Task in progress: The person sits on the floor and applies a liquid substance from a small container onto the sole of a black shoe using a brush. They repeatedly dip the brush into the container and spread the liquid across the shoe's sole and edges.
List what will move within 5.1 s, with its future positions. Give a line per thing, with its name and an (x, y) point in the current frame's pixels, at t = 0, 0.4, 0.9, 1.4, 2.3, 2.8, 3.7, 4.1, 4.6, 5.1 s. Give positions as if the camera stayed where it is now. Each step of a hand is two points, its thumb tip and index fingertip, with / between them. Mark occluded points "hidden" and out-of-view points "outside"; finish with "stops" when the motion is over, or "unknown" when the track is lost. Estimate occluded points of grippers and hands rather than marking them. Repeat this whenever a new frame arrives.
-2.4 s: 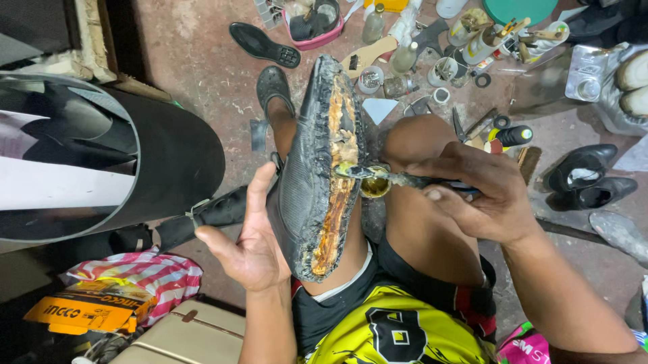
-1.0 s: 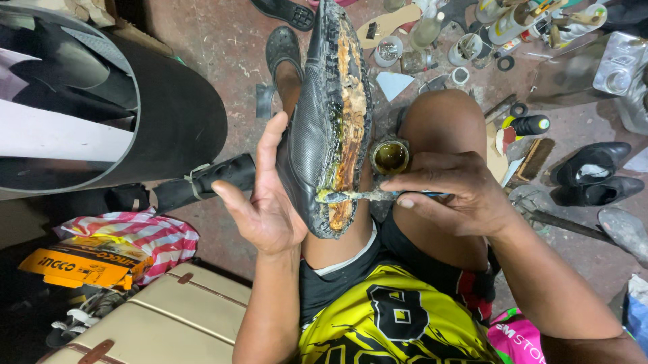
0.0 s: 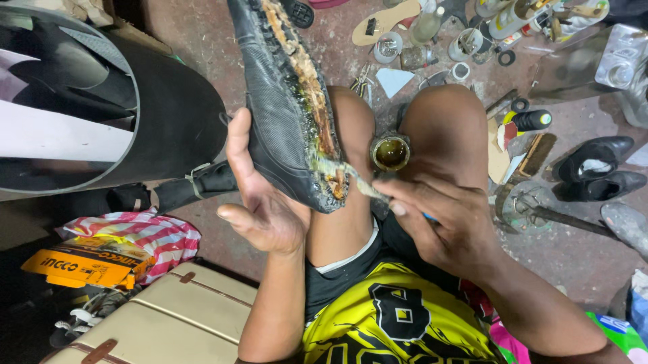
black shoe with stripped sole: (291, 106) (278, 104) (276, 108) (267, 103) (281, 106) (276, 106) (301, 116) (302, 115) (302, 115) (299, 101)
glue-covered toothbrush: (375, 192) (372, 194) (373, 198) (367, 190) (368, 195) (385, 200) (378, 188) (370, 206) (387, 203) (400, 140)
left hand: (216, 216)/(246, 114) (207, 181)/(236, 106) (198, 163)/(233, 97) (205, 186)/(225, 107) (183, 162)/(233, 100) (177, 173)/(228, 102) (189, 197)/(249, 109) (191, 200)/(250, 112) (185, 191)/(247, 105) (204, 174)/(250, 109)
right hand: (397, 201)/(384, 180) (397, 208)/(382, 185) (397, 211)/(381, 188) (390, 204)/(376, 180) (397, 208)/(380, 187) (414, 216)/(397, 194) (401, 198)/(392, 177) (395, 211)/(379, 193) (419, 210)/(405, 183) (385, 183)/(376, 185)

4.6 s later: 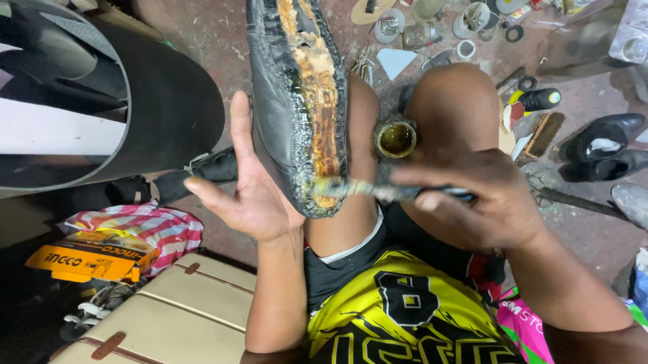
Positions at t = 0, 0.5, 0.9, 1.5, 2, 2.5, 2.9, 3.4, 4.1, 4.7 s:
black shoe with stripped sole: (301, 101) (297, 87) (284, 88) (295, 178) (299, 196) (213, 208) (228, 206) (239, 200) (271, 182) (272, 200)
glue-covered toothbrush: (390, 191) (403, 126) (393, 100) (317, 65) (249, 85) (464, 136) (437, 153) (445, 145) (392, 211) (377, 212)
left hand: (182, 181)/(244, 91) (202, 164)/(248, 95) (214, 153)/(280, 104) (148, 154)/(187, 118) (250, 191)/(274, 179) (117, 195)/(169, 158) (134, 193)/(186, 160) (145, 202)/(210, 168) (186, 218)/(227, 182) (189, 258)/(238, 197)
right hand: (422, 197)/(408, 170) (387, 171)/(378, 173) (368, 163)/(386, 168) (323, 159)/(339, 143) (275, 159)/(299, 136) (489, 156)/(494, 131) (446, 182)/(439, 161) (470, 145)/(457, 140) (409, 219)/(415, 197) (397, 215)/(397, 194)

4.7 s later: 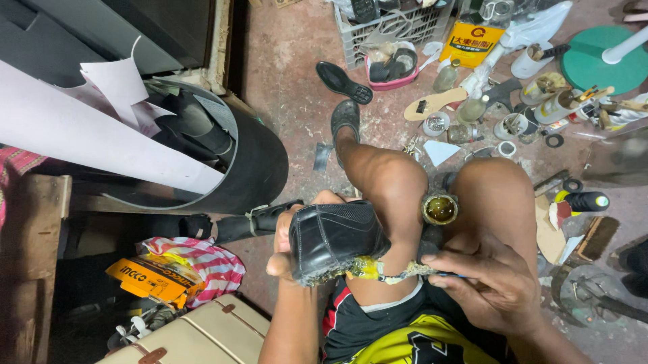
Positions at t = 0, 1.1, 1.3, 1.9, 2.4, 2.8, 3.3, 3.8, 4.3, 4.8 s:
black shoe with stripped sole: (334, 243) (328, 242) (329, 238) (332, 220) (340, 210) (340, 208) (339, 211) (341, 216) (336, 209) (336, 205)
glue-covered toothbrush: (415, 270) (402, 271) (401, 269) (448, 238) (409, 232) (407, 236) (403, 240) (391, 246) (375, 227) (371, 236)
left hand: (268, 276)/(310, 236) (289, 286)/(329, 236) (295, 281)/(332, 233) (298, 241)/(331, 215) (337, 241)/(340, 207) (344, 235)/(340, 207) (327, 214)/(341, 200) (289, 201)/(329, 194) (278, 199)/(325, 180) (271, 191)/(313, 165)
right hand: (433, 275)/(433, 256) (426, 279)/(420, 257) (424, 278)/(418, 256) (456, 265)/(450, 233) (427, 263)/(415, 227) (422, 265)/(416, 231) (412, 265)/(409, 232) (411, 269)/(403, 237) (384, 247)/(376, 210) (385, 265)/(373, 231)

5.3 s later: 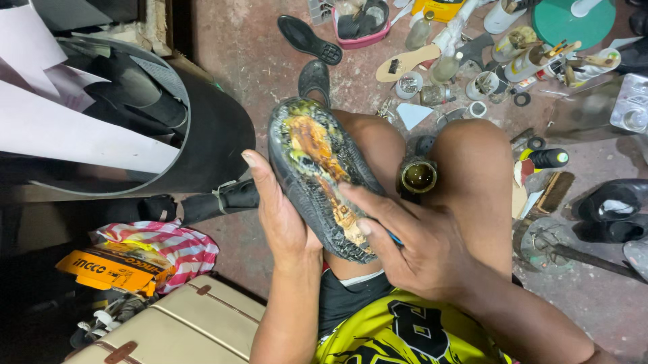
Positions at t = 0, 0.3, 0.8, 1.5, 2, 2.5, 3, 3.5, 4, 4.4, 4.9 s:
black shoe with stripped sole: (324, 177) (275, 178) (278, 205) (311, 176) (307, 173) (311, 174) (314, 173) (318, 173) (316, 171) (311, 167) (318, 171)
glue-covered toothbrush: (344, 200) (449, 207) (433, 176) (457, 169) (388, 195) (377, 199) (373, 207) (372, 217) (357, 208) (364, 219) (350, 193)
left hand: (242, 158)/(297, 126) (182, 168)/(233, 128) (197, 186)/(240, 152) (231, 169)/(288, 141) (284, 197)/(302, 156) (271, 184)/(302, 157) (260, 173)/(302, 153) (239, 160)/(290, 130) (235, 159)/(288, 130) (224, 154)/(278, 121) (239, 154)/(292, 127)
right hand: (367, 229)/(354, 192) (466, 240)/(460, 204) (442, 197)/(450, 196) (499, 200)/(481, 171) (412, 226)/(408, 192) (392, 225)/(390, 193) (384, 228)/(378, 196) (384, 236)/(378, 205) (374, 228)/(364, 194) (384, 243)/(370, 212) (368, 216)/(359, 181)

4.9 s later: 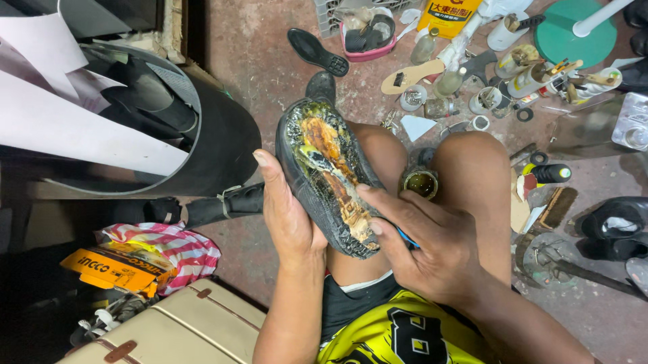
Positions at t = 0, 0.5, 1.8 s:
black shoe with stripped sole: (328, 177) (325, 174) (326, 191)
glue-covered toothbrush: (359, 198) (356, 205) (411, 216)
left hand: (254, 157)/(305, 134) (253, 155)/(301, 133) (270, 221)/(318, 178)
right hand: (375, 221)/(368, 187) (378, 230)/(366, 198) (432, 244)/(426, 213)

